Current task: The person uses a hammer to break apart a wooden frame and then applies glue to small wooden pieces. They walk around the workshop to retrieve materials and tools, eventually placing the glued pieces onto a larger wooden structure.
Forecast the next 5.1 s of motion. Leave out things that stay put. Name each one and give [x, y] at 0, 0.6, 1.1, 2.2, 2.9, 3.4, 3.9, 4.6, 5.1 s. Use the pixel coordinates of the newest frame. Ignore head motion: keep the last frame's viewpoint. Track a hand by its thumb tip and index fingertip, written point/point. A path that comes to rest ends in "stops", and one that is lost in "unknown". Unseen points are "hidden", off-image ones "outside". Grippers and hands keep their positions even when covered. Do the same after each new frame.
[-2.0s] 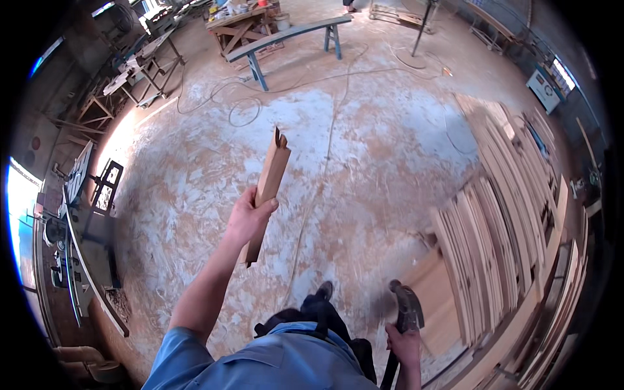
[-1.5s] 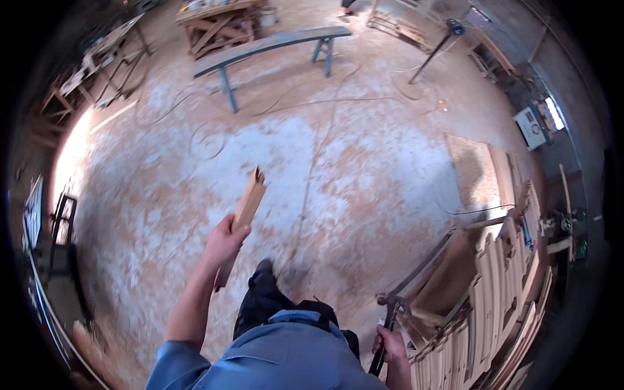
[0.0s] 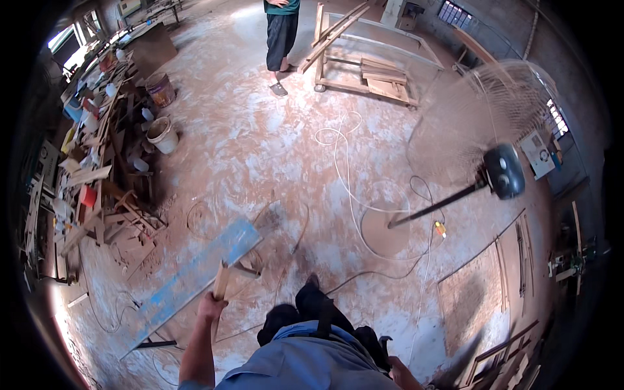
claw hammer: [386, 353] [371, 227] [311, 158] [258, 71] [290, 48] [330, 23] [340, 18] [345, 18] [350, 20]
short notched wooden piece: [217, 297] [214, 186] [189, 96] [224, 41] [274, 19] [298, 7] outside [358, 14] [359, 18]
left hand: [226, 303]/[215, 298] [219, 189]/[211, 190] [192, 98]/[185, 99] [221, 41]/[221, 40] [269, 19]/[271, 18] [294, 8]/[296, 7] outside [356, 12]/[359, 14] [356, 17]/[361, 20]
right hand: [379, 359]/[378, 362] [362, 227]/[364, 232] [304, 155]/[305, 157] [257, 69]/[255, 71] [291, 46]/[289, 49] [333, 23]/[332, 23] [341, 17]/[342, 19] [348, 18]/[352, 22] [352, 18]/[351, 21]

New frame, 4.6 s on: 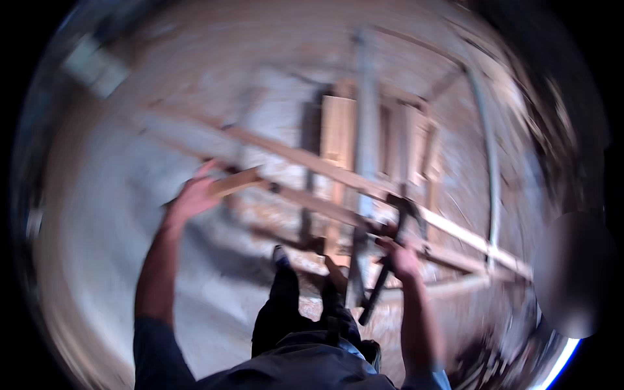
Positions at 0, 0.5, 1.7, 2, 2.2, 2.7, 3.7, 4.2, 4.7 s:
claw hammer: [390, 253] [385, 233] [315, 248] [320, 244] [318, 246] [322, 247] [326, 247] [274, 237] [353, 243]
short notched wooden piece: [219, 188] [191, 181] [176, 190] [77, 179] [74, 175] [81, 164] [82, 162] [93, 167] [113, 175]
long mortised wooden rail: [351, 218] [404, 235] [284, 222] [280, 216] [282, 217] [294, 221] [296, 222] [295, 223] [342, 237]
short notched wooden piece: [538, 267] [538, 267] hidden hidden hidden hidden hidden [539, 254] [549, 259]
left hand: [214, 199]/[216, 187] [190, 192]/[197, 174] [181, 206]/[184, 194] [82, 174]/[77, 170] [74, 168]/[70, 165] [86, 158]/[81, 155] [92, 158]/[86, 154] [90, 162]/[95, 159] [116, 169]/[118, 163]
right hand: [382, 242]/[384, 225] [371, 228]/[373, 228] [308, 232]/[315, 219] [311, 226]/[320, 216] [307, 228]/[313, 220] [314, 228]/[326, 221] [317, 233]/[330, 220] [274, 233]/[277, 212] [347, 240]/[352, 231]

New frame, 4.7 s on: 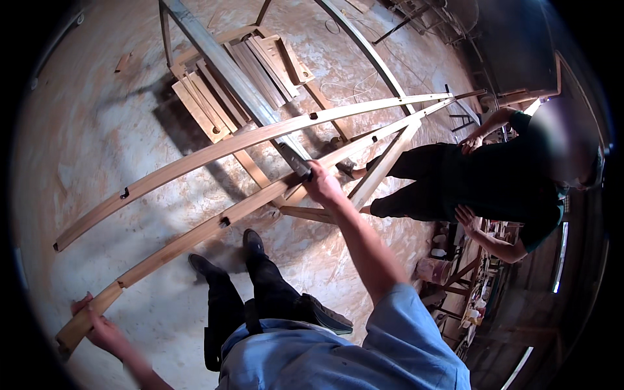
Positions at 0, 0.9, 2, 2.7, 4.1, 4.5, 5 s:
claw hammer: [310, 175] [375, 167] [163, 307] [169, 296] [151, 332] [178, 308] [179, 286]
short notched wooden piece: [90, 314] [138, 276] [156, 251] [146, 258] [150, 262] [158, 259] [155, 266]
long mortised wooden rail: [297, 177] [334, 160] [367, 209] stops
left hand: [86, 306]/[82, 298] [156, 256]/[150, 255] [173, 242]/[168, 239] [172, 247]/[165, 245] [174, 252]/[167, 251] [178, 250]/[170, 245] [180, 255]/[168, 248]
right hand: [304, 177]/[301, 167] [361, 155]/[363, 154] [229, 368]/[225, 323] [247, 336]/[268, 300] [243, 366]/[253, 319] [258, 343]/[277, 304] [252, 310]/[268, 273]

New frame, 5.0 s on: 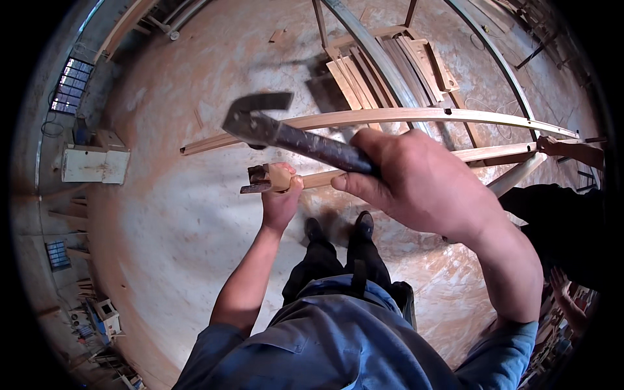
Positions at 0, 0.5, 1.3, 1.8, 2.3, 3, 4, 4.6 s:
claw hammer: [302, 141] [293, 136] [383, 139] [475, 210] [462, 180] [440, 212] [220, 305] [172, 315]
short notched wooden piece: [273, 178] [267, 178] [268, 183] [267, 187] [309, 194] hidden hidden hidden
long mortised wooden rail: [463, 156] [463, 156] [463, 156] [463, 156] [525, 154] [497, 191] [252, 308] [182, 302]
left hand: [299, 179]/[292, 169] [296, 180]/[290, 171] [298, 183]/[286, 173] [369, 189]/[370, 159] [361, 190]/[358, 177] [278, 237]/[274, 228] [155, 300]/[152, 293] [134, 321]/[132, 316]
right hand: [347, 182]/[372, 170] [346, 188]/[369, 172] [399, 187]/[415, 182] [482, 188]/[477, 194] [483, 164]/[479, 166] [453, 196]/[444, 193] [238, 296]/[231, 291] [178, 304]/[177, 302]

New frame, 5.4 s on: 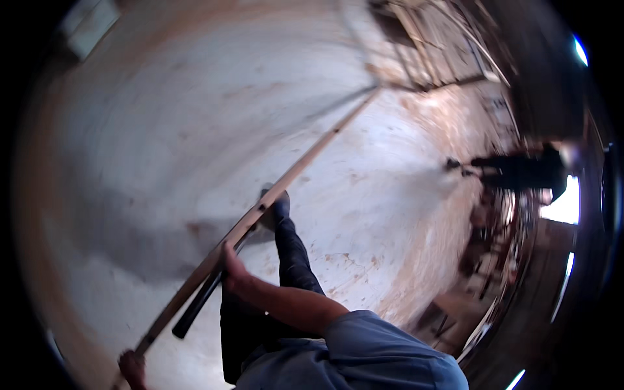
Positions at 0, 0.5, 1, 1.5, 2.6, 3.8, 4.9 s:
claw hammer: [210, 283] [235, 281] [263, 315] [191, 285] [145, 323] [141, 322] [326, 361]
short notched wooden piece: [119, 382] outside [141, 337] [145, 317] [138, 311] [139, 308] hidden
long mortised wooden rail: [263, 205] [183, 298] [159, 288] [160, 276] stops
left hand: [139, 357]/[133, 356] [160, 344]/[153, 340] [164, 295]/[163, 295] [167, 280]/[165, 278] [141, 312]/[137, 312] [144, 311]/[139, 310] [178, 314]/[177, 307]
right hand: [229, 241]/[217, 247] [250, 254]/[235, 257] [259, 288]/[252, 294] [193, 299]/[199, 297] [151, 326]/[151, 320] [151, 326]/[151, 320] [323, 355]/[320, 363]

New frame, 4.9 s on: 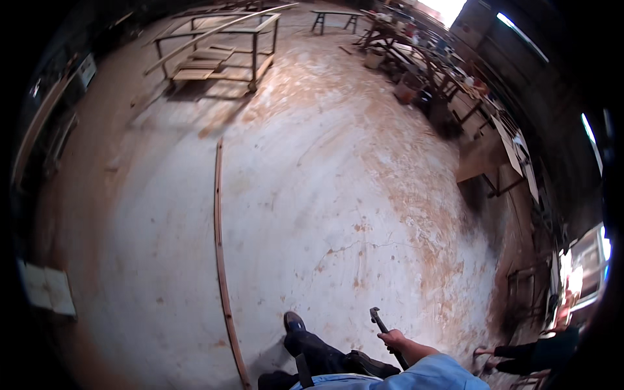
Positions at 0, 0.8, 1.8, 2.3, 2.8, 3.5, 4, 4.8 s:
claw hammer: [387, 336] [373, 243] [373, 98] [372, 76] hidden hidden hidden [393, 50]
short notched wooden piece: [345, 51] [345, 51] [345, 51] [345, 51] [345, 51] [345, 51] [346, 56] [344, 16]
left hand: outside [237, 155]/[234, 159] [304, 59]/[302, 61] [326, 41]/[324, 44] [341, 41]/[340, 42] [348, 53]/[347, 55] [348, 57]/[348, 59] [349, 20]/[346, 20]
right hand: [377, 335]/[385, 343] [365, 249]/[368, 258] [369, 96]/[369, 98] [371, 74]/[369, 75] [369, 56]/[370, 58] [368, 51]/[369, 53] [366, 51]/[367, 52] [393, 50]/[394, 50]

